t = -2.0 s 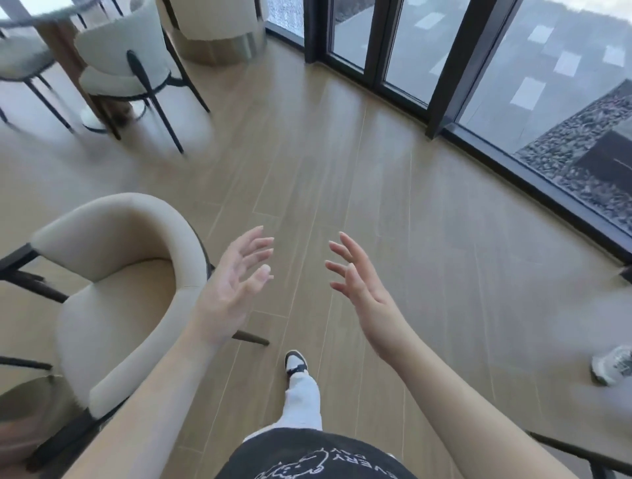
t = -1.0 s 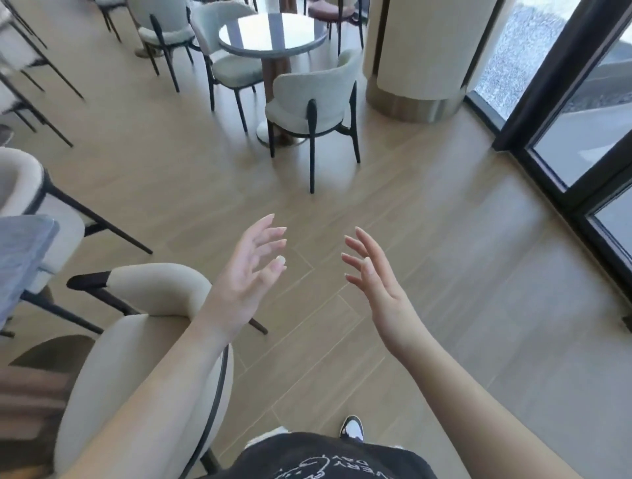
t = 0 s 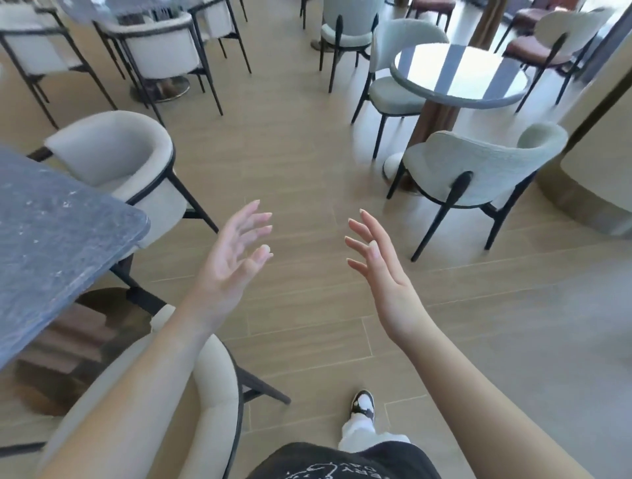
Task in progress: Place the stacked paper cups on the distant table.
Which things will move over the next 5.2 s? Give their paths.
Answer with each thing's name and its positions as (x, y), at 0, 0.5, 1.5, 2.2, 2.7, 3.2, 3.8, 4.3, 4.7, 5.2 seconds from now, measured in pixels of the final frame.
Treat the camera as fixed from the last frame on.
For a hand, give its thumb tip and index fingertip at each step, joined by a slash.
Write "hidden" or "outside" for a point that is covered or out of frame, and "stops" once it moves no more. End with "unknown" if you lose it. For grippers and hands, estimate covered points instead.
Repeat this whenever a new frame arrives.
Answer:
left hand: (266, 244)/(259, 204) (249, 167)/(227, 144) (197, 61)/(184, 56) (227, 12)/(216, 7) outside outside outside outside outside outside
right hand: (370, 243)/(361, 213) (327, 145)/(309, 133) (260, 59)/(253, 55) (267, 6)/(261, 6) outside outside outside outside outside outside

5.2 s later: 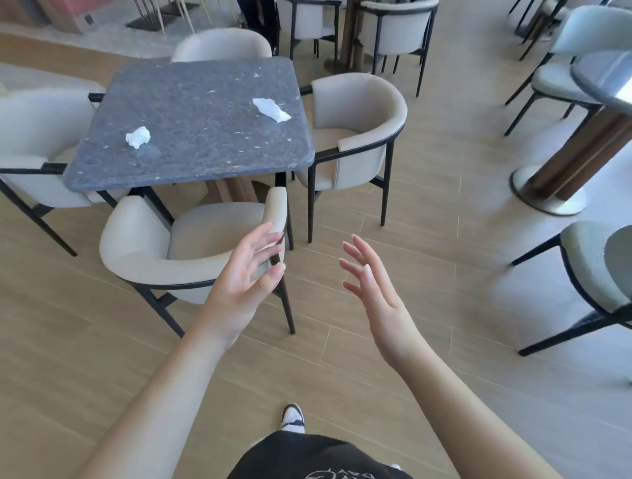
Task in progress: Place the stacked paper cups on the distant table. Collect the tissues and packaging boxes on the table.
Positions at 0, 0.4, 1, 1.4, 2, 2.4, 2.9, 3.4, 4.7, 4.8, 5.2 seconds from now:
long white tissue: (271, 110) (271, 110) (271, 110) (271, 110) (271, 110) (271, 110) (265, 105) (262, 113) (256, 91) (257, 90) (266, 90)
small crumpled white tissue: (137, 137) (137, 137) (137, 137) (137, 137) (137, 137) (137, 137) (137, 137) (137, 137) (241, 105) (242, 94) (253, 85)
left hand: (285, 265)/(274, 225) (270, 169)/(265, 149) (291, 93)/(285, 84) (302, 58)/(291, 55) (263, 58)/(252, 58) (257, 63)/(246, 65) (251, 62)/(242, 66) (209, 109)/(206, 107) (245, 106)/(249, 111) (252, 93)/(258, 104) (265, 99)/(256, 78)
right hand: (361, 265)/(352, 238) (328, 172)/(322, 160) (329, 91)/(323, 88) (337, 57)/(328, 56) (286, 55)/(280, 55) (269, 73)/(265, 75) (267, 115)/(266, 117) (268, 113)/(264, 116) (262, 98)/(254, 96) (265, 99)/(254, 92) (279, 86)/(270, 82)

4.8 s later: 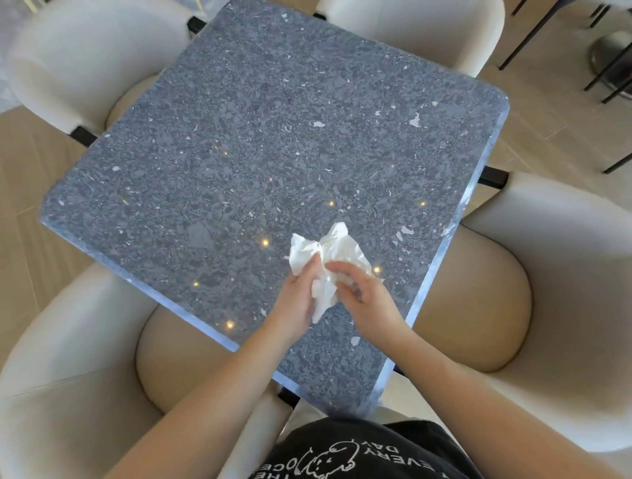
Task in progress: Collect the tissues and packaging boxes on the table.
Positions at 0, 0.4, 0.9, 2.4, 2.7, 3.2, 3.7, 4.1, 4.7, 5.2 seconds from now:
long white tissue: (341, 255) (349, 280) (405, 348) outside outside outside outside outside hidden outside
small crumpled white tissue: (303, 252) (324, 265) hidden hidden hidden hidden hidden hidden hidden hidden
left hand: (324, 257)/(331, 267) (340, 287)/(347, 243) (422, 289)/(430, 324) outside outside outside unknown
right hand: (342, 285)/(325, 267) (375, 308)/(359, 294) (446, 327)/(399, 312) outside outside unknown

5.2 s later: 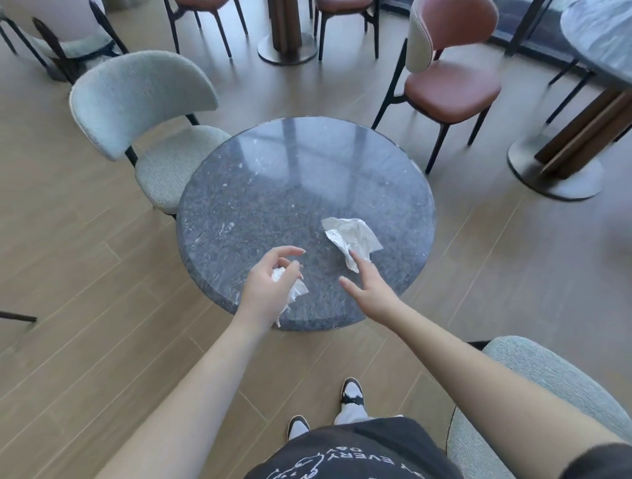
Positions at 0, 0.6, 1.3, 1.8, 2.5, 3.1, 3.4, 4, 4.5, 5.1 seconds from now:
long white tissue: (294, 289) (310, 276) hidden hidden hidden hidden hidden hidden hidden hidden
large crumpled white tissue: (352, 238) (347, 245) (302, 255) (262, 278) (55, 409) outside outside outside outside outside
left hand: (296, 263)/(304, 254) (317, 256)/(309, 240) (303, 243)/(287, 222) (276, 283)/(267, 253) (32, 363)/(50, 391) outside outside outside outside outside
right hand: (340, 279)/(348, 250) (345, 275)/(346, 254) (315, 262)/(308, 263) (279, 243)/(252, 263) (96, 320)/(87, 304) outside outside outside outside outside

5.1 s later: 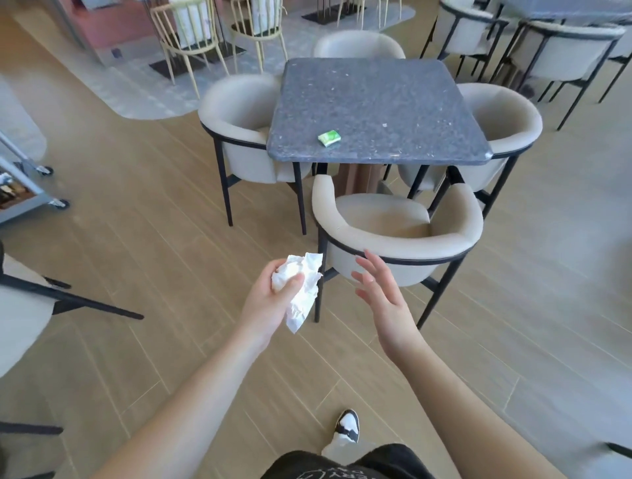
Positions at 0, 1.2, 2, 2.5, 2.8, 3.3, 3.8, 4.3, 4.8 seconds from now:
large crumpled white tissue: (300, 286) (283, 131) (294, 126) (297, 134) (292, 131) (265, 137) (170, 193) (34, 280) outside
green tissue packet: (329, 137) (329, 137) (328, 137) (330, 151) (320, 148) (291, 139) (209, 177) (92, 247) (3, 310)
left hand: (304, 275)/(297, 261) (283, 119)/(280, 125) (297, 118)/(291, 120) (300, 128)/(293, 125) (294, 125)/(287, 123) (265, 131)/(256, 127) (169, 184)/(157, 183) (24, 267)/(4, 272) outside
right hand: (363, 272)/(362, 250) (321, 139)/(323, 129) (314, 151)/(321, 138) (338, 156)/(327, 150) (321, 146)/(323, 142) (290, 136)/(288, 131) (204, 173)/(199, 171) (85, 246)/(72, 245) outside

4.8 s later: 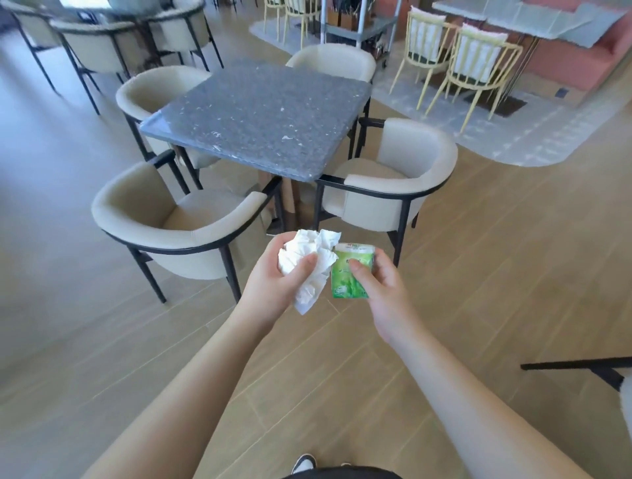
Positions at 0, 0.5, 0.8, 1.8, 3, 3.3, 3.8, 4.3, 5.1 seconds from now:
large crumpled white tissue: (309, 264) (215, 289) (62, 291) outside outside outside outside outside outside
green tissue packet: (352, 271) (262, 277) (128, 272) outside outside outside outside outside outside
left hand: (317, 254)/(310, 240) (220, 278)/(219, 263) (59, 278)/(66, 263) outside outside outside outside outside outside
right hand: (349, 259)/(347, 248) (265, 268)/(261, 258) (143, 265)/(141, 254) outside outside outside outside outside outside

